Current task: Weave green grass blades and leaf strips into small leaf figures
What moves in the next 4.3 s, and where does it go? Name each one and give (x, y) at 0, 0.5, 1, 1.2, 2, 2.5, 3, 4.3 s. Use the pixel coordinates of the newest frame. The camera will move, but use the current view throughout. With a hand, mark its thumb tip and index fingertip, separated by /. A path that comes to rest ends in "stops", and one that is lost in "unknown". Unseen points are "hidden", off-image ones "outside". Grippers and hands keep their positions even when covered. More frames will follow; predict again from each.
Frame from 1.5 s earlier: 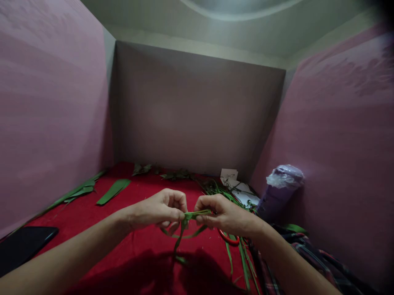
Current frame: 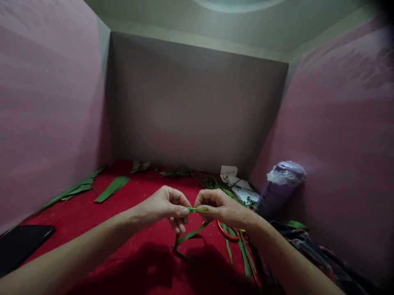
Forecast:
long green grass blade: (192, 211) (193, 214) (188, 203) (181, 196) (188, 199) (188, 199) (187, 195) (193, 187)
left hand: (192, 212)/(192, 213) (190, 217)/(192, 217) (181, 205)/(181, 207) (173, 198)/(172, 200) (184, 203)/(185, 204) (184, 200)/(184, 202) (168, 201)/(178, 198) (180, 192)/(184, 193)
right hand: (196, 209)/(199, 212) (201, 210)/(200, 213) (213, 203)/(213, 206) (222, 195)/(218, 197) (199, 196)/(193, 191) (205, 193)/(201, 194) (212, 210)/(200, 203) (209, 180)/(203, 183)

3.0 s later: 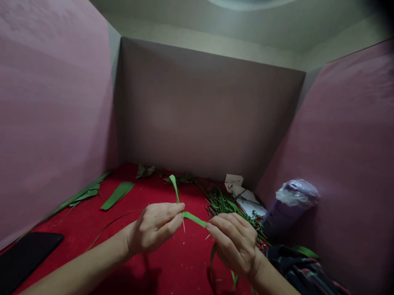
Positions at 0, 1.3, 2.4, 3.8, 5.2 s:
long green grass blade: (193, 218) (199, 207) (199, 203) (196, 201) (195, 210)
left hand: (174, 224)/(184, 221) (185, 211)/(189, 212) (192, 214)/(193, 215) (191, 210)/(189, 212) (193, 215)/(194, 216)
right hand: (219, 236)/(207, 228) (216, 203)/(210, 203) (207, 212)/(208, 212) (199, 212)/(201, 219) (202, 224)/(194, 221)

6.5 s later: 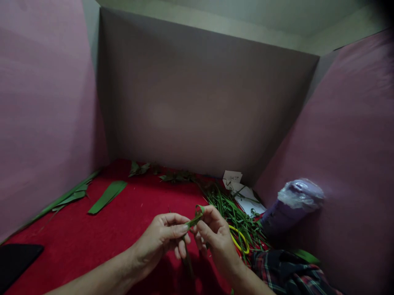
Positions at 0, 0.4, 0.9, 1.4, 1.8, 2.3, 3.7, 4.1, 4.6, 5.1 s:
long green grass blade: (194, 220) (194, 220) (195, 221) (195, 219) (195, 219) (196, 219) (190, 218) (185, 216) (185, 218) (188, 223)
left hand: (189, 227)/(192, 228) (189, 226)/(190, 227) (189, 227)/(190, 228) (189, 227)/(190, 228) (188, 225)/(189, 228) (188, 225)/(189, 227) (186, 222)/(189, 221) (184, 217)/(186, 213) (184, 217)/(184, 220) (189, 225)/(188, 229)
right hand: (199, 222)/(200, 220) (201, 220)/(204, 216) (203, 218)/(204, 215) (205, 215)/(209, 215) (204, 216)/(208, 216) (202, 217)/(205, 215) (192, 233)/(190, 238) (191, 242)/(189, 247) (188, 230)/(186, 228) (191, 226)/(195, 233)

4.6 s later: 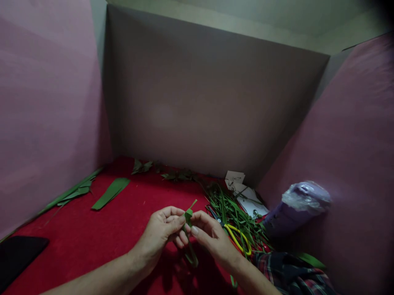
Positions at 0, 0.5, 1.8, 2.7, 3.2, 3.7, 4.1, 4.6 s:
long green grass blade: (188, 216) (191, 222) (196, 242) (196, 249) (194, 253) (191, 242) (189, 244) (187, 246)
left hand: (187, 216)/(186, 218) (192, 224)/(190, 227) (183, 243)/(197, 245) (185, 263)/(201, 267) (183, 269)/(196, 281) (195, 228)/(195, 231) (193, 225)/(193, 236) (194, 226)/(191, 235)
right hand: (191, 229)/(189, 227) (194, 225)/(198, 232) (205, 241)/(202, 242) (205, 247)/(196, 251) (204, 251)/(197, 257) (194, 242)/(197, 248) (193, 246)/(199, 249) (193, 253)/(197, 252)

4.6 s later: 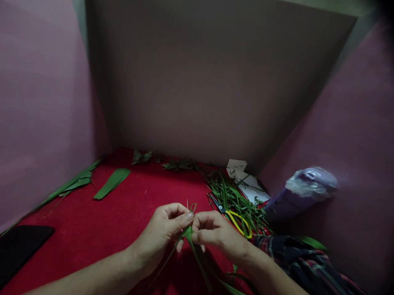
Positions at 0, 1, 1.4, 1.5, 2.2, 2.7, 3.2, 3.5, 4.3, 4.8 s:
long green grass blade: (188, 233) (193, 234) (193, 230) (193, 228) (193, 230) (194, 222) (198, 237) (198, 243) (197, 245) (200, 241)
left hand: (194, 214)/(191, 222) (200, 221)/(192, 228) (197, 214)/(195, 228) (197, 213)/(195, 227) (196, 214)/(195, 229) (193, 221)/(196, 222) (184, 241)/(199, 244) (189, 252)/(202, 262) (185, 253)/(195, 249) (189, 252)/(201, 249)
right hand: (193, 239)/(198, 239) (198, 233)/(202, 232) (197, 230)/(202, 232) (198, 230)/(202, 231) (198, 231)/(202, 232) (202, 224)/(200, 224) (213, 247)/(204, 241) (213, 250)/(204, 244) (210, 245)/(205, 241) (210, 245)/(201, 238)

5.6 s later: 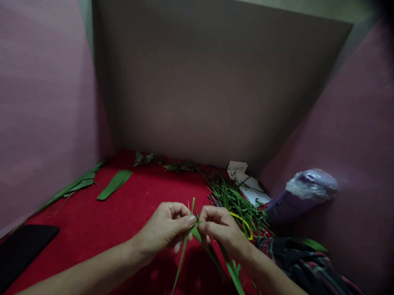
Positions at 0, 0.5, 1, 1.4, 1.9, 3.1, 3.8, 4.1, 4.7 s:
long green grass blade: (195, 230) (195, 231) (191, 222) (189, 220) (191, 220) (194, 217) (191, 221) (192, 223) (191, 225)
left hand: (199, 215)/(191, 228) (200, 217)/(190, 229) (194, 208)/(187, 221) (196, 210)/(190, 222) (195, 214)/(190, 227) (198, 218)/(190, 224) (196, 214)/(189, 225) stops
right hand: (200, 226)/(204, 231) (201, 227)/(204, 231) (201, 216)/(201, 218) (197, 220)/(197, 227) (197, 223)/(199, 231) (198, 222)/(204, 229) (196, 222)/(202, 229) (198, 217)/(197, 220) (197, 219)/(202, 228)

